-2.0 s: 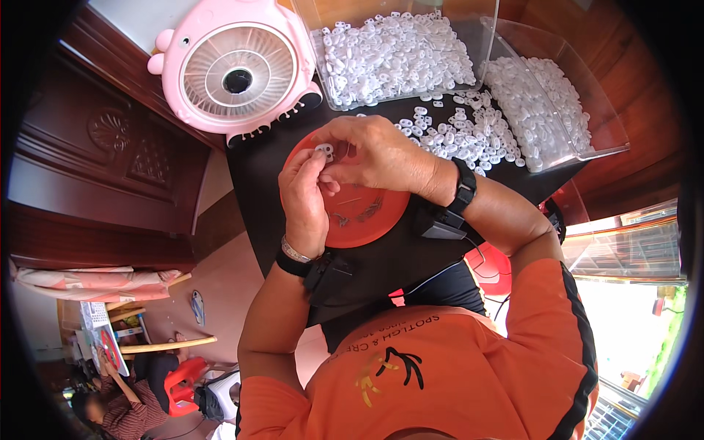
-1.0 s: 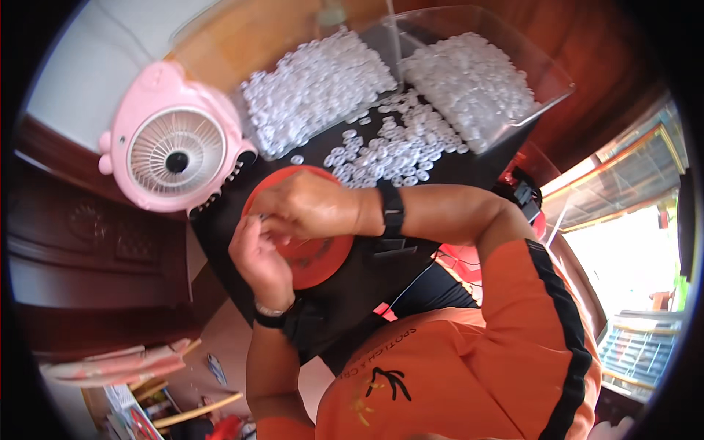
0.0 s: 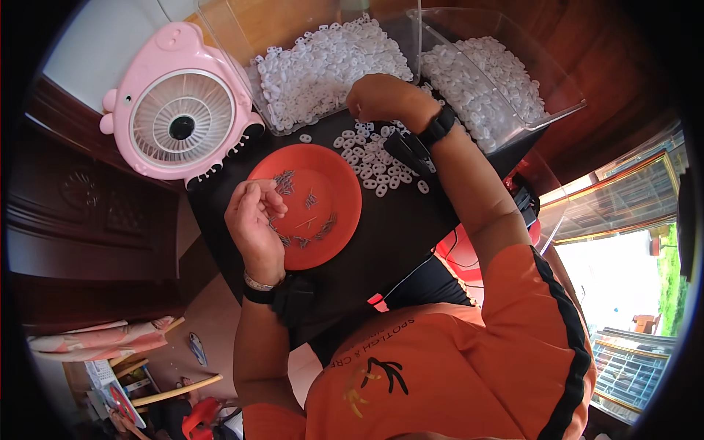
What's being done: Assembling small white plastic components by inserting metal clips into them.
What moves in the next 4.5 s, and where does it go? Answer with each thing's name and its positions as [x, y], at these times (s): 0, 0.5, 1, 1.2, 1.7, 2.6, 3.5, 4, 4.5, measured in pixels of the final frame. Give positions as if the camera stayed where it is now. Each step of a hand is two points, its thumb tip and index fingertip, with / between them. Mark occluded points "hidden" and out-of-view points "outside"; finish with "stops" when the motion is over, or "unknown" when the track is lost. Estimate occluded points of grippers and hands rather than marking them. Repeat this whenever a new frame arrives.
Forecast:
white oval plastic piece: hidden hidden hidden [288, 172] [286, 186] [274, 183] stops
left hand: [250, 185]/[270, 184] [247, 185]/[266, 184] [253, 182]/[273, 180] [276, 181]/[291, 183] [286, 187]/[297, 196] [271, 183]/[282, 195] [278, 183]/[289, 186] stops
right hand: [367, 115]/[360, 113] [365, 124]/[361, 117] [330, 132]/[323, 125] [295, 170]/[285, 166] [295, 182]/[284, 178] [299, 181]/[291, 173] [271, 169]/[282, 174] [271, 174]/[283, 176] [267, 175]/[279, 179]

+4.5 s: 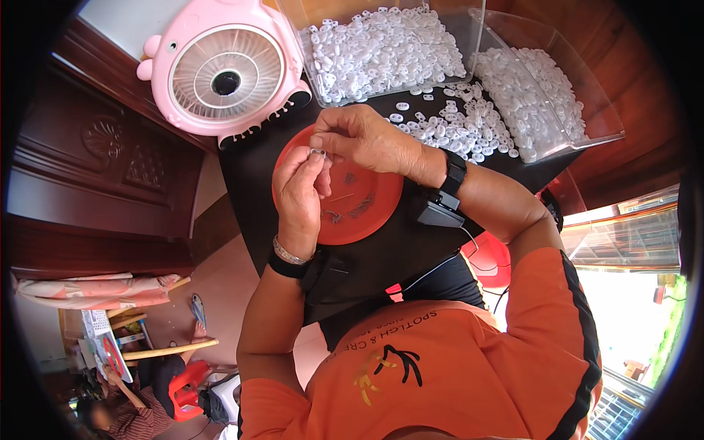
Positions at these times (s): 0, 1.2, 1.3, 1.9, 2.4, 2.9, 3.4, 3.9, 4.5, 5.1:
left hand: [319, 153]/[328, 160] [315, 152]/[330, 159] [313, 152]/[329, 159] [314, 153]/[327, 161] [312, 153]/[326, 164] [314, 154]/[325, 166] [314, 152]/[327, 164] [313, 153]/[326, 164] [300, 150]/[319, 150] [298, 153]/[321, 148]
right hand: [313, 143]/[323, 150] [325, 139]/[322, 140] [325, 139]/[321, 140] [326, 131]/[322, 131] [321, 137]/[318, 134] [321, 135]/[318, 133] [322, 138]/[317, 136] [322, 150]/[317, 145] [326, 166]/[317, 143] [315, 170]/[310, 149]

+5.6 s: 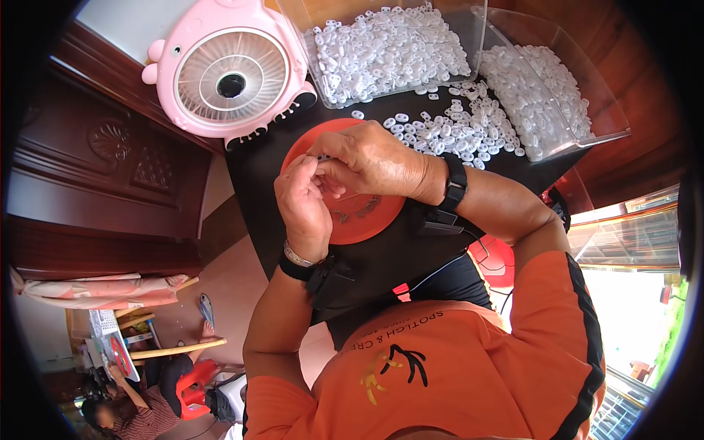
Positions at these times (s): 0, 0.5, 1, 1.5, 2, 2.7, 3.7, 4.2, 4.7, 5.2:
white oval plastic piece: [323, 158] [324, 151] [545, 20] hidden hidden hidden hidden hidden hidden hidden
white oval plastic piece: [323, 157] [324, 150] [545, 20] hidden hidden hidden hidden hidden hidden hidden
white oval plastic piece: hidden hidden hidden hidden hidden [319, 146] [308, 150] [307, 149] [324, 151] [333, 153]
left hand: [306, 159]/[332, 157] [306, 153]/[324, 155] [299, 152]/[319, 158] [291, 151]/[313, 156] [289, 149]/[310, 155] [316, 149]/[334, 154] [303, 149]/[312, 159] [302, 149]/[313, 157] [318, 150]/[329, 159] [332, 152]/[338, 165]
right hand: [320, 173]/[317, 157] [323, 168]/[317, 146] [515, 3]/outside [423, 99]/[422, 93] [413, 110]/[406, 101] [329, 147]/[329, 143] [362, 177]/[356, 167] [350, 160]/[343, 151] [334, 140]/[333, 136] [331, 142]/[328, 133]

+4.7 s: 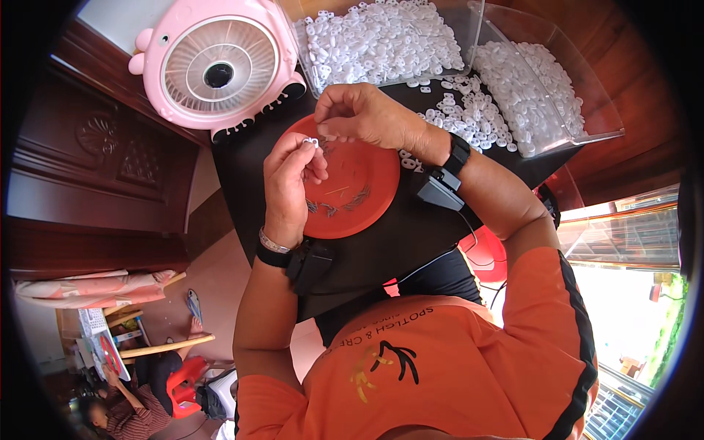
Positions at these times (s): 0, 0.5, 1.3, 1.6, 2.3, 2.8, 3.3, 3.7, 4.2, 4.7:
white oval plastic piece: [311, 143] [320, 145] [328, 148] [323, 145] [322, 148] [308, 145] stops
white oval plastic piece: hidden hidden hidden hidden hidden hidden hidden [332, 120] [319, 141] [323, 124]
left hand: [306, 142]/[317, 151] [320, 144]/[326, 158] [326, 147]/[331, 158] [324, 147]/[328, 157] [322, 147]/[327, 159] [305, 144]/[311, 159] [310, 145]/[315, 159] [309, 146]/[318, 157] [298, 147]/[312, 154] [304, 144]/[314, 154]
right hand: [322, 132]/[321, 128] [319, 134]/[316, 125] [323, 140]/[322, 133] [324, 136]/[321, 131] [320, 137]/[326, 134] [352, 94]/[356, 92] [393, 107]/[392, 99] [343, 119]/[328, 114] [330, 151]/[318, 144] [324, 123]/[317, 123]

